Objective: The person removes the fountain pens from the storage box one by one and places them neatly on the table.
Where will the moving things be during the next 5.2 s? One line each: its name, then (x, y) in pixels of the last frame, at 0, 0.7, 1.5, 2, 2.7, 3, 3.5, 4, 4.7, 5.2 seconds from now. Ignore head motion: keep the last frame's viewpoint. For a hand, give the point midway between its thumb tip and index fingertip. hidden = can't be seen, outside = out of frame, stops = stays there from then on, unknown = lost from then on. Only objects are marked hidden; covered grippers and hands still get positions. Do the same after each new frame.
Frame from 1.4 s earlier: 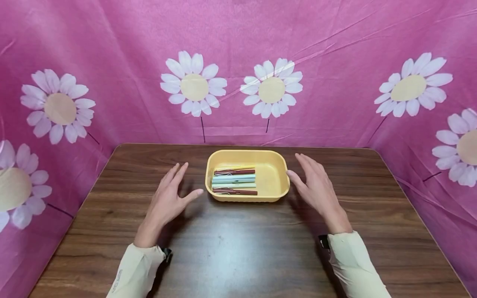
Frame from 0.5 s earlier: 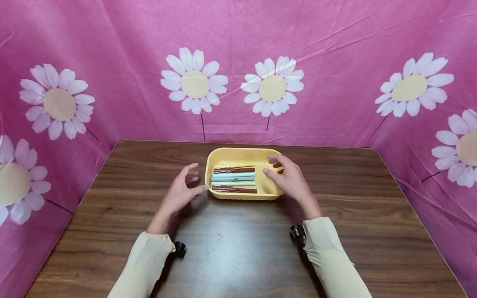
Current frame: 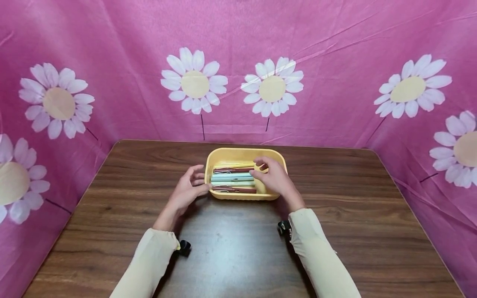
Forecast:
yellow fountain pen: (234, 166) (234, 166) (238, 167) (239, 167) (241, 161) (245, 158) (257, 156) (267, 157) (280, 161) (285, 162)
right hand: (257, 167) (252, 164) (255, 172) (254, 170) (259, 163) (264, 160) (279, 158) (290, 160) (303, 163) (306, 166)

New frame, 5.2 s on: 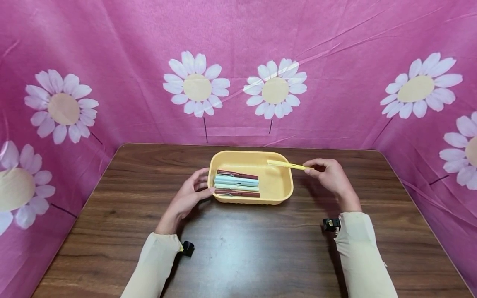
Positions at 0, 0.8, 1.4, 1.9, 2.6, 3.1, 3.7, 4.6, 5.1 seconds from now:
yellow fountain pen: (288, 165) (294, 164) (303, 164) (310, 165) (314, 169) stops
right hand: (310, 169) (317, 168) (327, 167) (335, 168) (336, 171) (337, 170) (342, 167) (329, 152) (309, 150)

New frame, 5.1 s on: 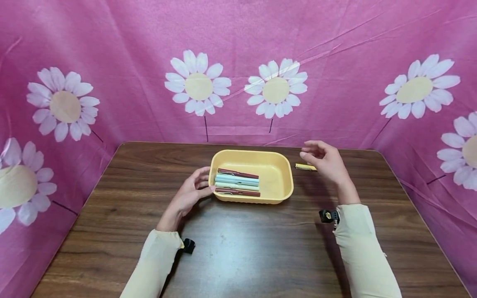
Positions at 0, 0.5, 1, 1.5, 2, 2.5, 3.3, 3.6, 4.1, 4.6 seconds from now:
dark red fountain pen: (238, 174) (238, 174) (238, 174) (238, 174) (239, 173) (240, 173) (244, 163) (250, 162) (257, 163) (269, 165)
right hand: (309, 149) (285, 154) (266, 162) (257, 171) (256, 178) (256, 176) (263, 165) (270, 164) (279, 165) (291, 167)

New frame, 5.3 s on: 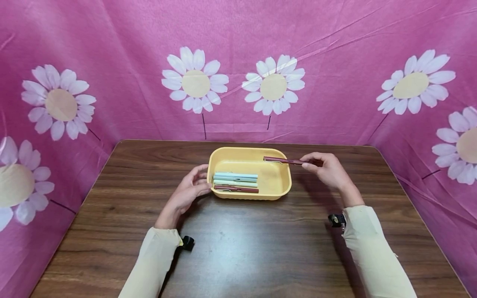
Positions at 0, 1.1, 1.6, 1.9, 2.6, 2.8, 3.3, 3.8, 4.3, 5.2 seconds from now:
dark red fountain pen: (285, 161) (295, 163) (299, 164) (303, 164) (308, 165) (310, 167) (311, 169) (312, 169) (311, 168) (307, 168)
right hand: (308, 164) (317, 166) (322, 166) (326, 166) (334, 169) (335, 169) (336, 171) (336, 170) (336, 168) (332, 162)

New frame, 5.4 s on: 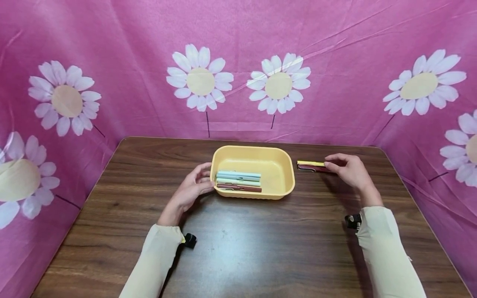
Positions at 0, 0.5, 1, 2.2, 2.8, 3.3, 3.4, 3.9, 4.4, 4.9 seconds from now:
light blue fountain pen: (239, 173) (239, 173) (239, 173) (239, 173) (239, 173) (239, 173) (240, 173) (240, 172) (242, 170) (246, 166)
right hand: (333, 161) (316, 159) (302, 156) (266, 160) (256, 171) (255, 176) (256, 177) (257, 174) (258, 172) (264, 169)

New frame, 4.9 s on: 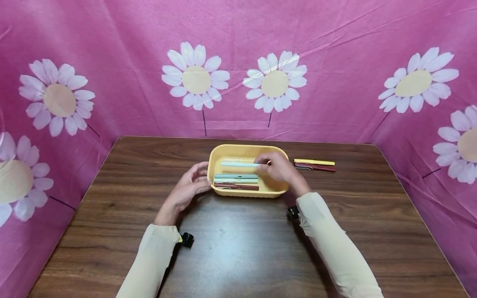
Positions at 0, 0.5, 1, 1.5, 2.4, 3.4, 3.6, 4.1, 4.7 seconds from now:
light blue fountain pen: (243, 165) (253, 158) (264, 159) (275, 160) (291, 163) (304, 164) (306, 164) (312, 164) (316, 169)
right hand: (261, 167) (274, 161) (285, 161) (296, 161) (313, 165) (325, 167) (328, 167) (334, 168) (337, 171)

